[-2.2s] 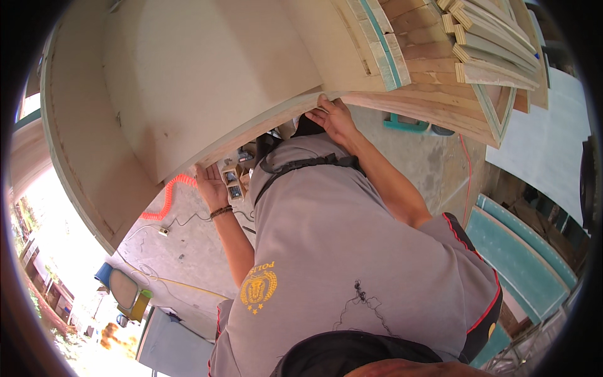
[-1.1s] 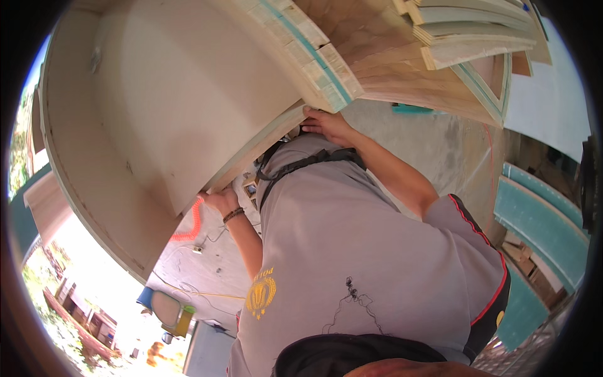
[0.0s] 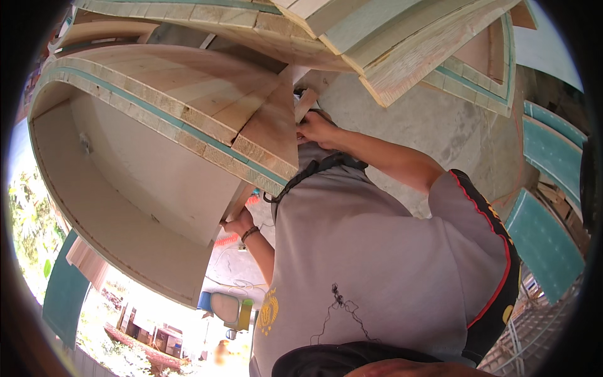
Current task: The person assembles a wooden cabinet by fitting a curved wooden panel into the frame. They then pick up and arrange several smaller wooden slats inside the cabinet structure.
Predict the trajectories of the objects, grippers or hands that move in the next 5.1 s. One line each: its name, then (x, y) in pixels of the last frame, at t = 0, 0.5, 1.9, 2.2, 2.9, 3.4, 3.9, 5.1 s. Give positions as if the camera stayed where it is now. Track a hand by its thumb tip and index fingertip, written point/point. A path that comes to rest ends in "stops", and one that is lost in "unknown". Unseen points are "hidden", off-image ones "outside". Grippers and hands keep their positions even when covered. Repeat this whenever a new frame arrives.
single wooden slat: (247, 188) (248, 185) (257, 160) (256, 160) (250, 167) (248, 170) (246, 171) (256, 182)
right hand: (286, 126)/(286, 124) (285, 125)/(285, 125) (291, 122)/(289, 118) (288, 120)/(288, 118) (281, 120)/(282, 122) (274, 133)/(273, 134) (270, 136)/(270, 140) (320, 102)/(322, 99)

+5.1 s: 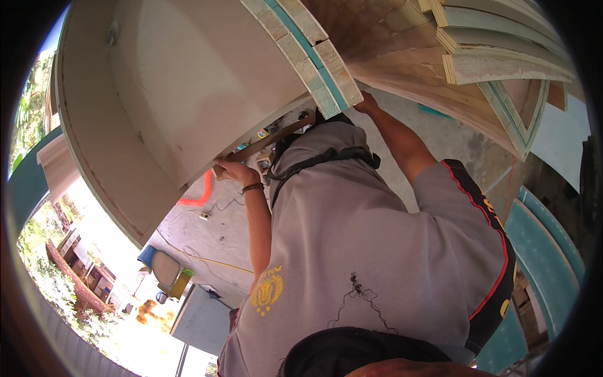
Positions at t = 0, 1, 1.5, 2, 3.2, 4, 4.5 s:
single wooden slat: (264, 143) (283, 137) (279, 140) (272, 149) outside outside outside
left hand: (214, 160)/(219, 156) (249, 157)/(251, 152) (221, 179)/(233, 166) (193, 203)/(201, 172) (340, 183)/(340, 168) (340, 187)/(338, 185) (343, 201)/(339, 200)
right hand: (353, 99)/(355, 98) (314, 130)/(307, 108) (325, 138)/(324, 116) (339, 155)/(343, 139) unknown

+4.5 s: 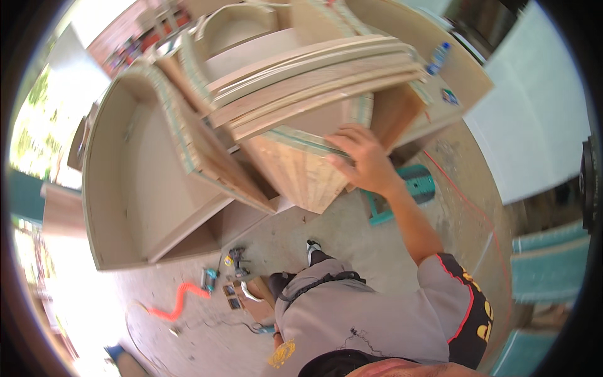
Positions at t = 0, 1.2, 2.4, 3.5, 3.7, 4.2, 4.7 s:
single wooden slat: (316, 83) (316, 83) (316, 83) (309, 90) (310, 92) (323, 71) (337, 68)
bundle of wooden slats: (318, 83) (318, 83) (318, 83) (313, 83) (315, 87) (325, 77) (343, 77)
left hand: (285, 313)/(284, 313) (292, 334)/(293, 333) (386, 227)/(380, 212) (382, 81)/(379, 68) (381, 76)/(380, 65) (388, 64)/(381, 57) (406, 68)/(393, 59)
right hand: (335, 160)/(333, 140) (338, 158)/(337, 140) (423, 235)/(422, 224) (349, 46)/(356, 48) (349, 47)/(352, 47) (380, 49)/(364, 37) (409, 63)/(383, 44)

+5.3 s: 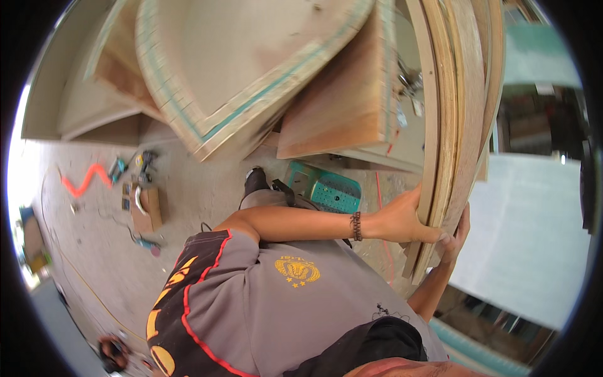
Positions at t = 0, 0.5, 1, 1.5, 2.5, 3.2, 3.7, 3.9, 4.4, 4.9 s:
single wooden slat: (468, 123) (439, 194) (401, 135) (394, 119) hidden hidden hidden hidden hidden hidden
bundle of wooden slats: (460, 123) (441, 195) (404, 141) (394, 121) (392, 146) (353, 244) hidden hidden hidden hidden
left hand: (440, 237)/(441, 204) (412, 264)/(414, 242) (388, 184)/(382, 176) (391, 150)/(364, 130) (373, 192)/(361, 157) (233, 253)/(222, 236) (183, 308)/(175, 298) (175, 317)/(170, 311) (148, 325)/(147, 319) (144, 328)/(147, 324)
right hand: (446, 237)/(457, 192) (416, 269)/(428, 245) (395, 189)/(390, 176) (389, 156)/(385, 148) (395, 156)/(402, 142) (289, 205)/(331, 175) (118, 318)/(105, 305) (106, 324)/(92, 315) (88, 332)/(79, 328) (98, 348)/(93, 346)

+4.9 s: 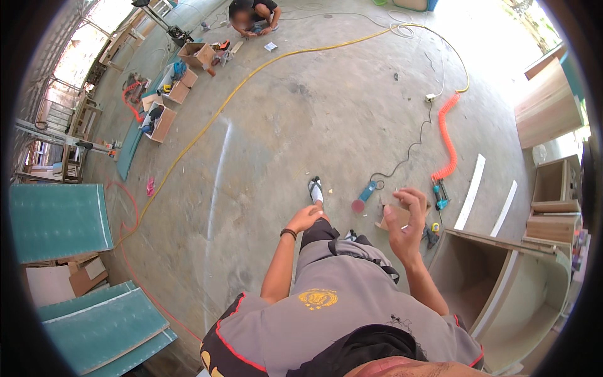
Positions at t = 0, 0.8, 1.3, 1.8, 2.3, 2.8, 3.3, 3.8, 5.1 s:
left hand: (320, 213)/(316, 209) (280, 133)/(280, 139) (311, 103)/(309, 109) (324, 75)/(321, 81) (332, 40)/(329, 45) (328, 48)/(327, 55) (332, 47)/(329, 52) (333, 33)/(331, 38) (399, 14)/(396, 17)
right hand: (390, 208)/(398, 195) (329, 49)/(331, 45) (376, 10)/(376, 7) (385, 14)/(386, 15) (395, 45)/(396, 48) (393, 44)/(394, 47) (396, 41)/(398, 45) (393, 50)/(394, 55) (429, 40)/(429, 44)

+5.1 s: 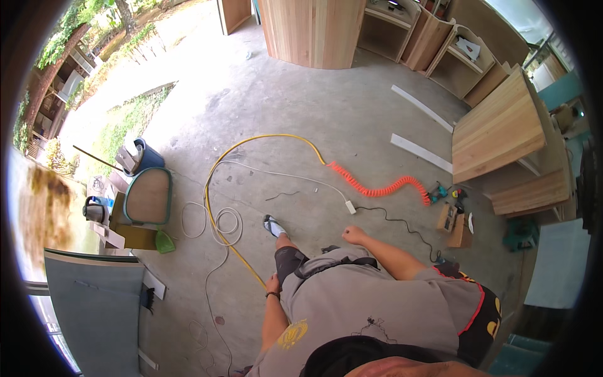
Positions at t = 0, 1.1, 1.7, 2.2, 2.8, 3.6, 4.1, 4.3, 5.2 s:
curved wood-grain cabinet: (311, 30) (311, 30) (311, 30) (311, 30) (311, 30) (305, 24) (304, 22) (307, 23) (328, 13)
left hand: (276, 272)/(277, 274) (214, 161)/(214, 165) (217, 83)/(218, 88) (234, 5)/(235, 6) outside outside stops
right hand: (342, 235)/(345, 235) (280, 133)/(285, 137) (269, 62)/(272, 65) (270, 51)/(271, 55) outside/(314, 6) outside outside outside outside/(265, 0)

